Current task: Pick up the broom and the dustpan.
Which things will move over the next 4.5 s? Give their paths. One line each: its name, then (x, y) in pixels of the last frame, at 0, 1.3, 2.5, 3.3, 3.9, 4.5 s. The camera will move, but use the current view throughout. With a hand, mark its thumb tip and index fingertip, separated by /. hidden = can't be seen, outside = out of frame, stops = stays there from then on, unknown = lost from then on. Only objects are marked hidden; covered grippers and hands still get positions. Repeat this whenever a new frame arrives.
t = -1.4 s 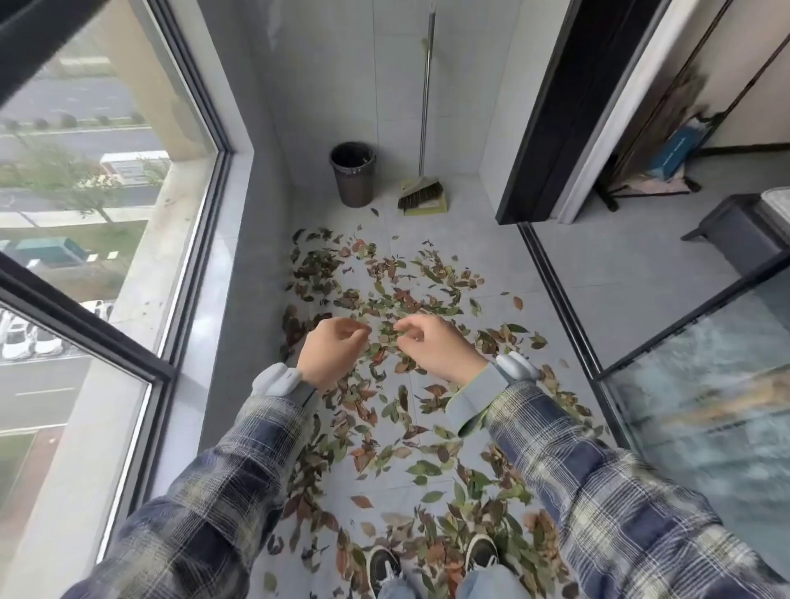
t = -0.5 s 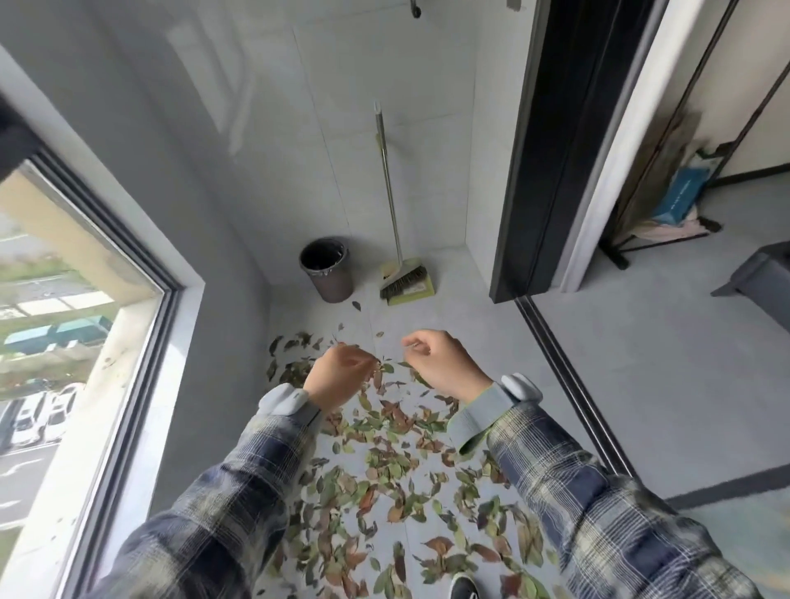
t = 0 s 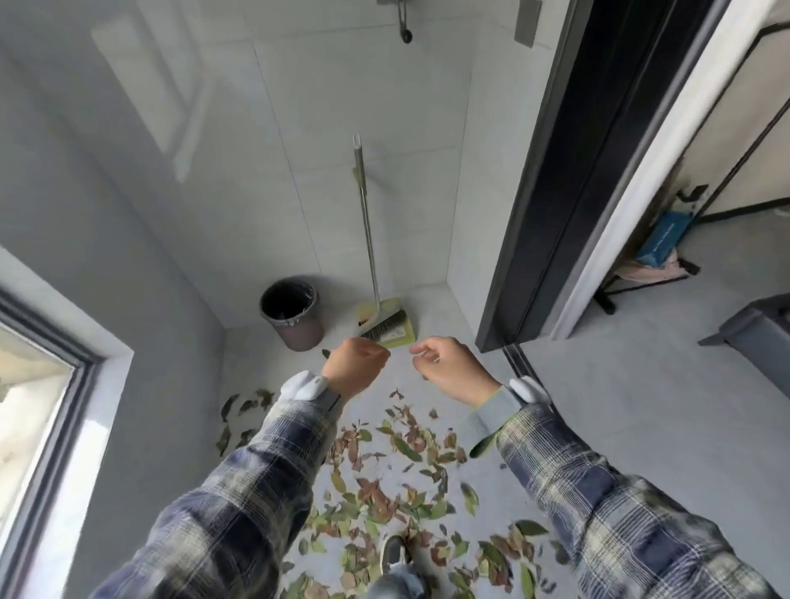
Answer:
long-handled broom: (372, 266) (372, 266) (377, 271) (422, 243) (412, 266) (415, 271)
green long-handled dustpan: (388, 326) (388, 326) (373, 207) (378, 209) (379, 207) (366, 200)
left hand: (382, 353)/(384, 366) (357, 169)/(362, 174) (358, 185)/(359, 182) (363, 186)/(373, 181) (372, 187)/(376, 187) (363, 184)/(354, 189)
right hand: (414, 357)/(407, 353) (387, 166)/(383, 169) (351, 143)/(364, 152) (399, 110)/(407, 110) (403, 158)/(404, 166) (387, 176)/(388, 180)

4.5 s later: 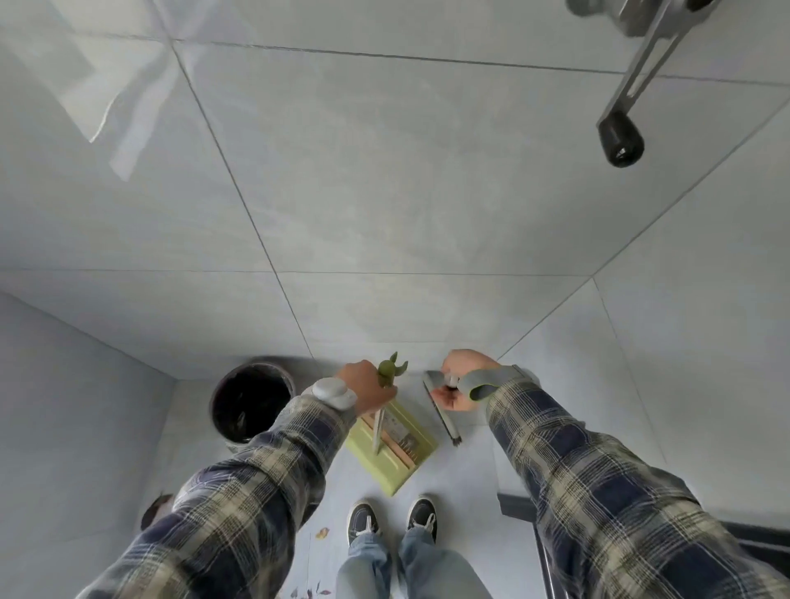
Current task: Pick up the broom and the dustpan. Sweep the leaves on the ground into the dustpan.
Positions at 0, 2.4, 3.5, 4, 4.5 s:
long-handled broom: (442, 405) outside outside outside outside
green long-handled dustpan: (389, 442) outside outside outside outside
left hand: (392, 388)/(371, 400) outside outside outside outside
right hand: (444, 370)/(443, 378) outside outside outside outside

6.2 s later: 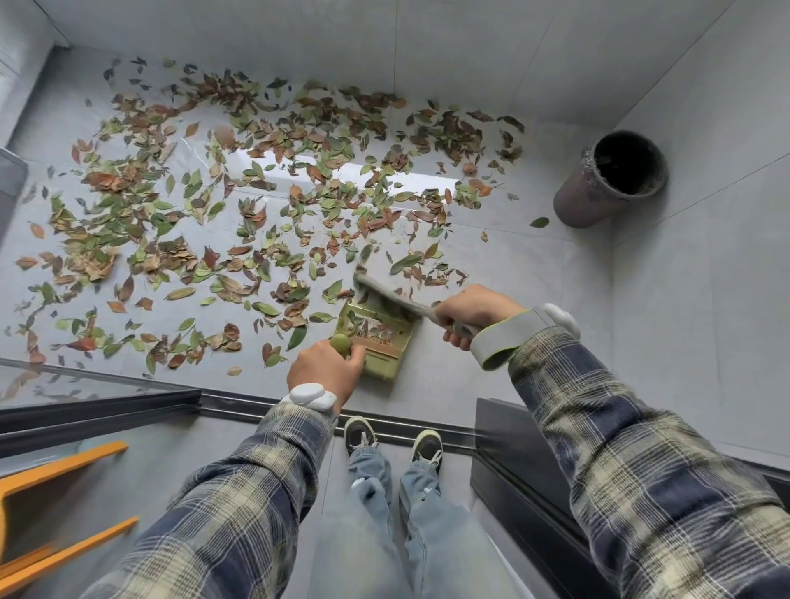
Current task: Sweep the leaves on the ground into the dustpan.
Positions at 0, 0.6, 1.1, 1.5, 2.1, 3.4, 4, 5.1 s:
long-handled broom: (401, 301) (405, 284) (447, 243) (456, 233) (462, 227) (489, 207) (464, 234) (455, 227)
green long-handled dustpan: (373, 341) (370, 339) (409, 321) (427, 305) (423, 287) (419, 284) (424, 283) (418, 285)
bunch of green and brown leaves: (375, 326) (377, 323) (414, 307) (414, 307) (428, 272) (427, 268) (436, 260) (428, 265)
left hand: (351, 342)/(336, 364) (354, 347)/(333, 365) (385, 322)/(360, 342) (401, 308)/(374, 331) (399, 299)/(375, 316) (400, 298)/(375, 318) (404, 298)/(380, 316) (397, 300)/(374, 312)
right hand: (444, 322)/(447, 330) (444, 330)/(452, 331) (483, 287)/(485, 286) (478, 278)/(478, 282) (504, 257)/(507, 258) (510, 259)/(514, 258) (519, 245)/(522, 250) (501, 250)/(502, 254)

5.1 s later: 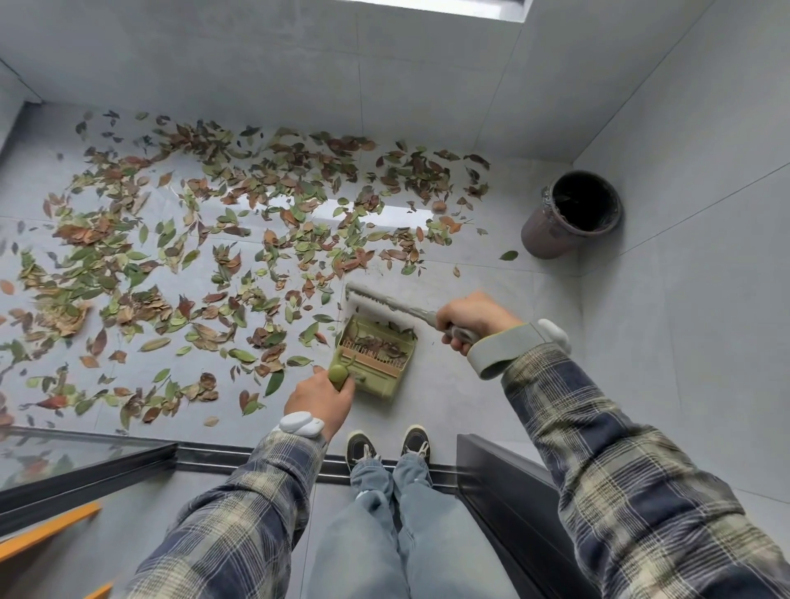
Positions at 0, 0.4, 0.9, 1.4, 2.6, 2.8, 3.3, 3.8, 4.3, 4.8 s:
long-handled broom: (400, 308) (408, 300) (404, 316) (392, 322) (413, 297) (425, 279) (455, 212) (467, 165) (457, 161) (464, 175)
green long-handled dustpan: (373, 356) (365, 363) (364, 366) (364, 361) (371, 352) (380, 336) (423, 256) (438, 226) (428, 217) (429, 222)
bunch of green and brown leaves: (377, 345) (369, 353) (369, 353) (366, 350) (371, 339) (380, 323) (421, 253) (431, 218) (431, 218) (437, 197)
left hand: (352, 373)/(331, 384) (341, 379)/(321, 398) (343, 383)/(325, 402) (351, 378)/(332, 396) (355, 355)/(338, 375) (366, 332)/(344, 352) (406, 260)/(381, 283) (416, 228)/(396, 250) (412, 221)/(395, 241) (416, 220)/(399, 241)
right hand: (444, 329)/(445, 332) (440, 352)/(440, 352) (439, 372)/(439, 372) (450, 356)/(452, 356) (474, 346)/(474, 336) (479, 329)/(481, 324) (490, 250)/(498, 241) (503, 205)/(501, 203) (490, 195)/(490, 201) (517, 184)/(524, 185)

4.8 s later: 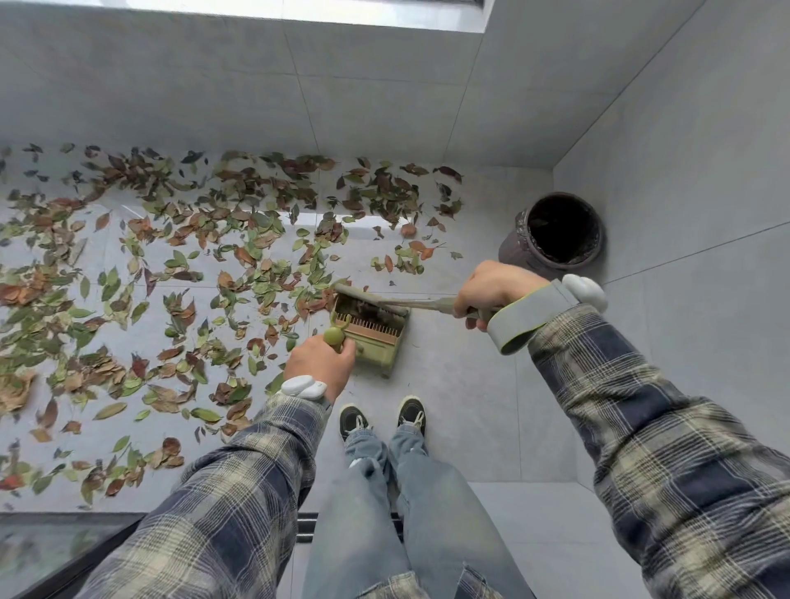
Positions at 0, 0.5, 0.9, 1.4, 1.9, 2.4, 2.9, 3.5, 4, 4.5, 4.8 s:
long-handled broom: (395, 303) (404, 247) (396, 294) (407, 254) (411, 264) (403, 262) (404, 265) (393, 272) (378, 319) (436, 273) (488, 263)
green long-handled dustpan: (367, 333) (369, 329) (371, 327) (372, 329) (373, 326) (373, 328) (370, 326) (368, 331) (365, 340) (385, 342) (403, 336)
bunch of green and brown leaves: (369, 317) (364, 312) (364, 308) (369, 309) (369, 309) (371, 308) (369, 310) (369, 314) (361, 324) (383, 325) (407, 324)
left hand: (349, 337)/(332, 360) (348, 337)/(330, 356) (350, 332)/(334, 355) (350, 330)/(333, 351) (346, 329)/(334, 346) (349, 330)/(340, 346) (347, 328)/(334, 348) (351, 332)/(333, 351) (348, 340)/(330, 357) (367, 351)/(350, 372) (381, 346)/(370, 352)
right hand: (460, 313)/(468, 316) (443, 300)/(443, 300) (449, 317)/(453, 319) (456, 291)/(460, 292) (450, 311)/(451, 310) (455, 287)/(459, 286) (440, 320)/(438, 321) (437, 310)/(440, 313) (443, 349)/(449, 349) (496, 342)/(490, 329) (512, 338)/(513, 323)

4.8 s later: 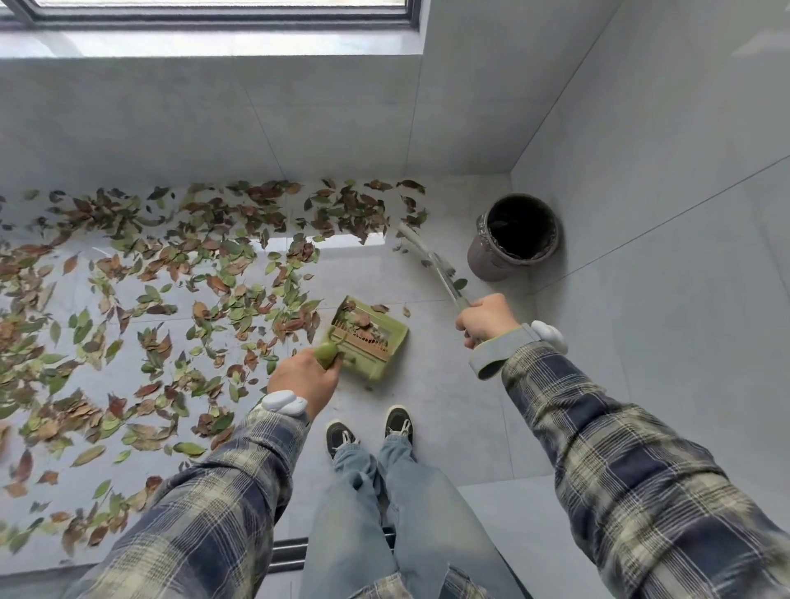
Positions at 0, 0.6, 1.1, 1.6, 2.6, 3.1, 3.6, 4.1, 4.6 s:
long-handled broom: (436, 262) (445, 284) (413, 288) (397, 289) (373, 323) (376, 271) (367, 215) (381, 138) (361, 115)
green long-handled dustpan: (363, 340) (379, 334) (381, 330) (368, 326) (351, 340) (332, 329) (343, 274) (369, 203) (363, 190)
bunch of green and brown leaves: (365, 327) (380, 320) (384, 317) (369, 313) (353, 327) (337, 318) (346, 267) (369, 199) (364, 183)
left hand: (342, 351)/(332, 358) (354, 341)/(351, 348) (354, 338)/(341, 350) (347, 332)/(338, 344) (335, 337)/(318, 357) (320, 328)/(307, 350) (327, 280)/(314, 304) (346, 207)/(332, 232) (336, 197)/(322, 217)
right hand: (465, 330)/(467, 316) (457, 329)/(462, 325) (453, 322)/(461, 319) (436, 337)/(437, 335) (445, 338)/(446, 337) (436, 321)/(441, 320) (419, 261)/(419, 265) (438, 183)/(432, 187) (411, 155)/(408, 159)

